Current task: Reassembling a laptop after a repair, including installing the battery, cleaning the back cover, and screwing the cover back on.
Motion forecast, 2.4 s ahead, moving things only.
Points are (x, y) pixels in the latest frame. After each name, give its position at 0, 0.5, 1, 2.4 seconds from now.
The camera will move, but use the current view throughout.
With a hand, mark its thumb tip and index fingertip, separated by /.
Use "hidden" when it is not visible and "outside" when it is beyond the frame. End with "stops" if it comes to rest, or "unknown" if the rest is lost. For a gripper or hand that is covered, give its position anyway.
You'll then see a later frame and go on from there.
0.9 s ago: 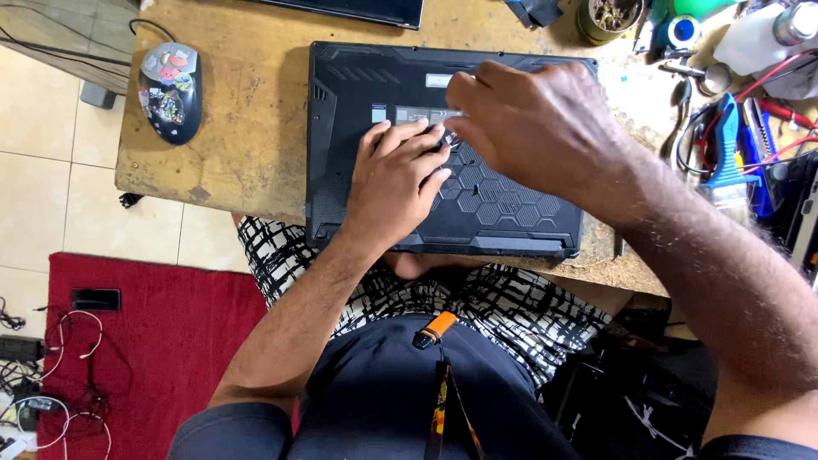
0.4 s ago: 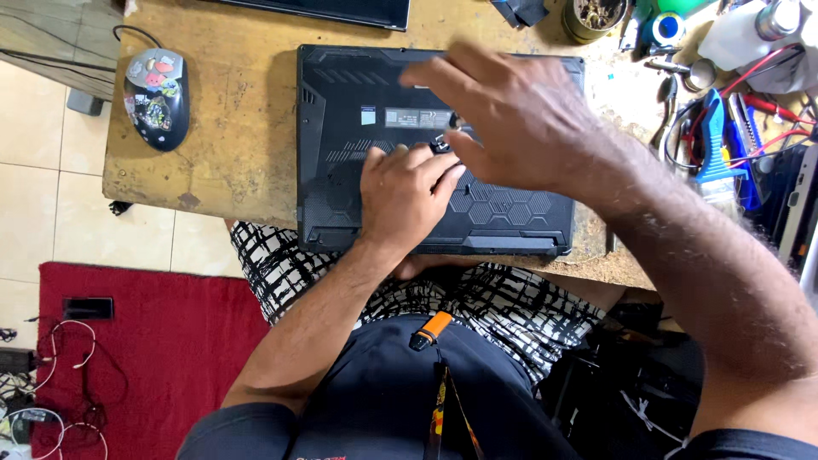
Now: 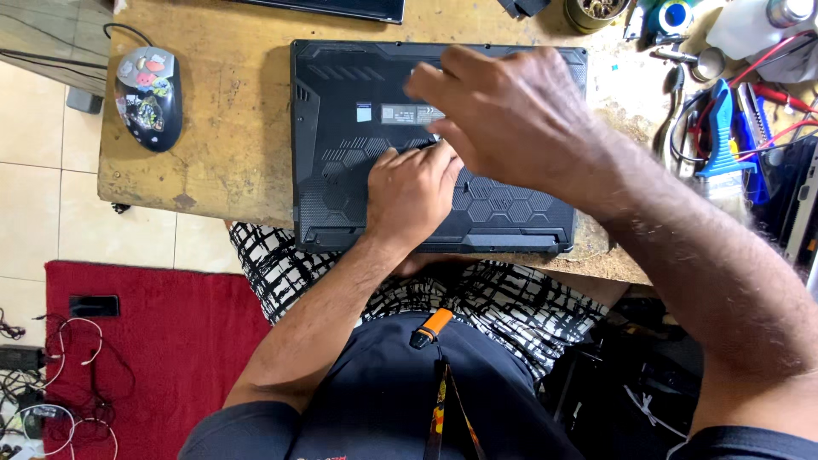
black and silver screwdriver: (473, 109) (501, 91) (720, 90) hidden
left hand: (456, 158)/(445, 170) (418, 152)/(415, 136) (566, 121)/(560, 116) (626, 103)/(614, 78)
right hand: (431, 125)/(420, 82) (469, 108)/(509, 32) (665, 79)/(807, 46) (623, 82)/(643, 48)

